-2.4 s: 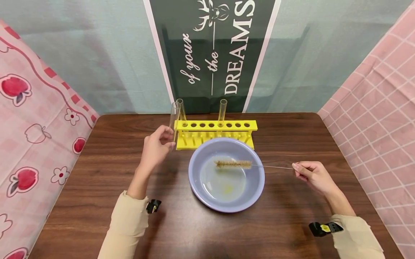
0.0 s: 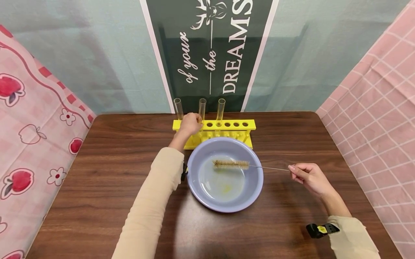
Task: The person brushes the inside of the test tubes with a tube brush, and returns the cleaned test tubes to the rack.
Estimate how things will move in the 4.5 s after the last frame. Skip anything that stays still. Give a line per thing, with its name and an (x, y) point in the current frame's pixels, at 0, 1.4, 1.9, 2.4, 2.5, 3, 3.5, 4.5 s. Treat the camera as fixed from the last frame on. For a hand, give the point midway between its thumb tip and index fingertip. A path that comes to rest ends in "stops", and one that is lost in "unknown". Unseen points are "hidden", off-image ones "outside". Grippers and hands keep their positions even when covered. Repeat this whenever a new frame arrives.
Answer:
clear glass test tube: (220, 117) (220, 117) (220, 116) (221, 112) (219, 111) (212, 104) (194, 117) (180, 155)
wire-handled tube brush: (253, 166) (253, 167) (253, 166) (253, 167) (252, 167) (251, 166) (251, 167) (254, 155)
left hand: (205, 124) (224, 119) (225, 121) (226, 116) (225, 115) (218, 109) (193, 124) (180, 158)

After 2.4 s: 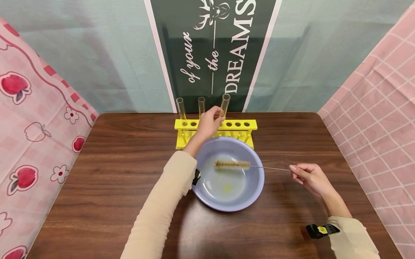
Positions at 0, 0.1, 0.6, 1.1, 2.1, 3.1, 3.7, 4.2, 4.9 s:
clear glass test tube: (223, 112) (221, 110) (215, 103) (197, 115) (183, 154) (184, 157) (188, 156) (193, 153) (207, 155)
wire-handled tube brush: (254, 167) (254, 167) (252, 166) (253, 167) (256, 155) (253, 159) (245, 158) (232, 153) (213, 156)
left hand: (228, 116) (228, 114) (220, 109) (196, 123) (182, 157) (185, 159) (191, 159) (197, 155) (213, 160)
right hand: (300, 175) (300, 176) (296, 179) (295, 174) (300, 167) (297, 164) (288, 164) (275, 160) (254, 159)

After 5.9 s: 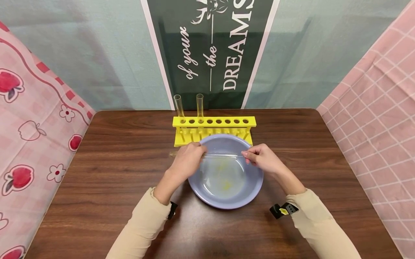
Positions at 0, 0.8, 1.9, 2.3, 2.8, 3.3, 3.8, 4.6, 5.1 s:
wire-handled tube brush: (208, 155) (209, 153) (209, 153) (210, 153) (212, 153) (213, 154) (216, 155) (221, 153) (222, 155)
left hand: (205, 157) (203, 152) (201, 150) (199, 150) (197, 152) (197, 155) (195, 155) (194, 153) (192, 155)
right hand: (250, 160) (251, 158) (254, 155) (255, 155) (255, 158) (256, 158) (260, 160) (266, 157) (268, 161)

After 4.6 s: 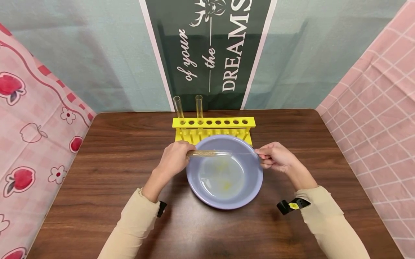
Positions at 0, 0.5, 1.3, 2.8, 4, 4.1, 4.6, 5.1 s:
clear glass test tube: (197, 153) (195, 155) (193, 153) (188, 155) (183, 157) (182, 158) (180, 157) (179, 157)
wire-handled tube brush: (220, 153) (222, 155) (224, 153) (228, 157) (234, 158) (234, 158) (237, 156) (242, 155)
left hand: (193, 154) (191, 156) (188, 154) (184, 157) (178, 159) stops
right hand: (265, 157) (267, 161) (270, 158) (273, 163) (282, 163) (281, 163) (284, 159) (293, 157)

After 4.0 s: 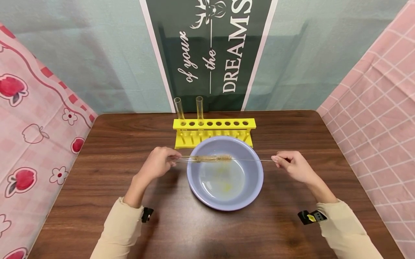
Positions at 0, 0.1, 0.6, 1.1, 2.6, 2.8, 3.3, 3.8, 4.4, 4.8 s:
clear glass test tube: (184, 158) (183, 159) (180, 158) (179, 158) (177, 159) (177, 159) (181, 162) (186, 160) (201, 164) (201, 162)
wire-handled tube brush: (235, 159) (235, 159) (238, 157) (242, 156) (251, 158) (249, 159) (240, 159) (225, 160) (209, 164) (208, 162)
left hand: (178, 160) (177, 161) (177, 160) (176, 160) (173, 162) (173, 162) (177, 164) (183, 163) (200, 165) (200, 164)
right hand: (282, 164) (281, 164) (285, 160) (293, 158) (300, 166) (298, 166) (287, 163) (269, 165) (252, 168) (250, 166)

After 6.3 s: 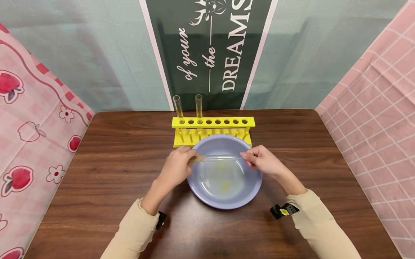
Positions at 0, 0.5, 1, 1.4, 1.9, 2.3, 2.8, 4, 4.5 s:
clear glass test tube: (201, 158) (201, 159) (200, 158) (201, 157) (201, 156) (199, 157) (180, 160) (184, 157) (181, 160)
wire-handled tube brush: (207, 158) (207, 159) (208, 158) (209, 157) (210, 156) (210, 157) (227, 158) (231, 155) (233, 156)
left hand: (196, 160) (198, 163) (195, 161) (194, 156) (196, 158) (195, 160) (175, 162) (176, 158) (176, 163)
right hand: (251, 162) (250, 162) (252, 162) (255, 161) (254, 162) (253, 164) (271, 164) (276, 157) (279, 159)

